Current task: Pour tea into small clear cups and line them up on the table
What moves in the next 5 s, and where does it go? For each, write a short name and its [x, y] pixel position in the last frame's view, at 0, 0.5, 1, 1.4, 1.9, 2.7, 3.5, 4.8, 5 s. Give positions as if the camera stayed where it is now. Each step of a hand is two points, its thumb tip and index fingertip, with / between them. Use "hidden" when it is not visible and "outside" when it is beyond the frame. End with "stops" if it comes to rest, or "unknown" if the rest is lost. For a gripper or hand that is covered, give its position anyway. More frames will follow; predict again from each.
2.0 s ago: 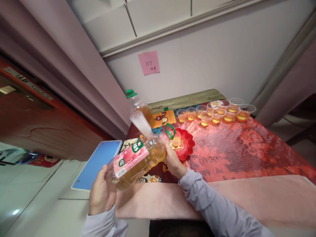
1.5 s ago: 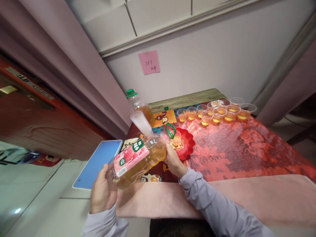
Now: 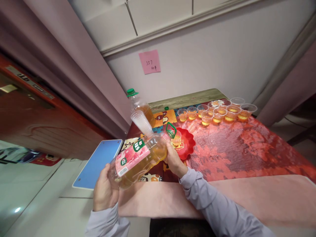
large open tea bottle with pink label: [141, 159] [142, 157] [137, 158] [129, 164] [134, 159] [131, 160] [132, 160] [137, 157] [137, 157]
small clear plastic cup: [177, 138] [177, 138] [177, 138] [177, 138] [177, 138] [175, 138] [195, 120] hidden hidden
left hand: [111, 162]/[120, 157] [119, 166]/[124, 160] [117, 168]/[125, 160] [116, 169]/[126, 160] [116, 168]/[124, 158] [114, 166]/[123, 160] [119, 168]/[122, 159] stops
right hand: [167, 138]/[155, 138] [160, 147]/[158, 137] [141, 161]/[147, 143] [127, 174]/[134, 142] [163, 144]/[165, 130] [171, 142]/[174, 132] [189, 120]/[197, 115] [139, 118]/[138, 116] [138, 121]/[136, 119]

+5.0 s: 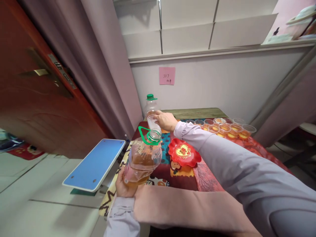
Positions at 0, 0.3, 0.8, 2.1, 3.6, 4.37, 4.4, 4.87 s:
large open tea bottle with pink label: [143, 159] [144, 159] [143, 159] [142, 159] [151, 157] stops
small clear plastic cup: [153, 120] [154, 121] [162, 112] [185, 145] stops
left hand: [124, 166]/[131, 158] [124, 166]/[131, 159] [124, 166]/[131, 158] [123, 166]/[132, 158] [128, 158]/[132, 153] [131, 155]/[135, 150] stops
right hand: [155, 122]/[152, 121] [156, 120]/[156, 123] [167, 113]/[168, 115] [170, 155]/[170, 139] [174, 150]/[169, 143] stops

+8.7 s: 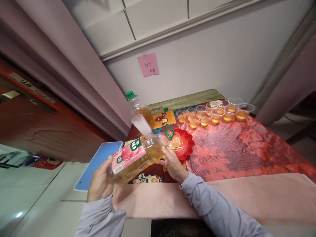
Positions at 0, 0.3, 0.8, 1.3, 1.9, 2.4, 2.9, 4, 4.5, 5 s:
large open tea bottle with pink label: [138, 157] [138, 158] [138, 158] [138, 158] [138, 158] [138, 158] [138, 158] [141, 158] [138, 159] [132, 159]
left hand: [115, 157]/[117, 155] [116, 157]/[117, 154] [116, 157]/[117, 155] [116, 157]/[117, 154] [115, 158]/[117, 155] [115, 159]/[117, 155] [115, 158]/[117, 155] [118, 161]/[120, 154] [119, 165]/[123, 158] [115, 169]/[124, 160]
right hand: [162, 146]/[158, 142] [162, 146]/[158, 143] [162, 146]/[157, 143] [162, 146]/[157, 143] [161, 146]/[157, 144] [161, 147]/[157, 144] [162, 147]/[157, 144] [161, 147]/[158, 141] [151, 161]/[154, 143] [165, 143]/[167, 133]

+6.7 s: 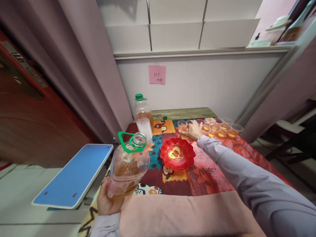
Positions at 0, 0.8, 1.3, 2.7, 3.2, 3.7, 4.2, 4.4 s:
large open tea bottle with pink label: [128, 167] [128, 168] [129, 167] [128, 166] [129, 165] [128, 164] [138, 168] [140, 167]
small clear plastic cup: hidden hidden hidden [143, 112] [175, 151] stops
right hand: [180, 132]/[186, 129] [180, 132]/[186, 129] [179, 129]/[186, 125] [148, 115]/[148, 115] [178, 155]/[179, 157] [175, 155]/[174, 145] [157, 166]/[154, 150] [161, 162]/[158, 148]

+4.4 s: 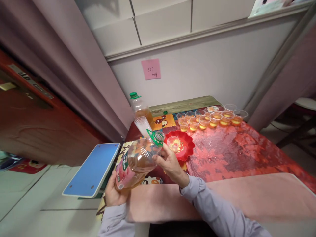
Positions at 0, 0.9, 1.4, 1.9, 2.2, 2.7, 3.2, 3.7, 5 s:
left hand: [116, 170]/[121, 162] [115, 172]/[118, 162] [114, 169]/[119, 161] [114, 167]/[118, 162] [114, 165]/[118, 159] [115, 163]/[118, 159] [115, 163]/[118, 160] [115, 162]/[118, 159] [116, 160]/[118, 156]
right hand: [152, 155]/[152, 143] [160, 152]/[156, 146] [161, 152]/[156, 148] [161, 152]/[156, 148] [162, 151]/[157, 147] [163, 150]/[157, 148] stops

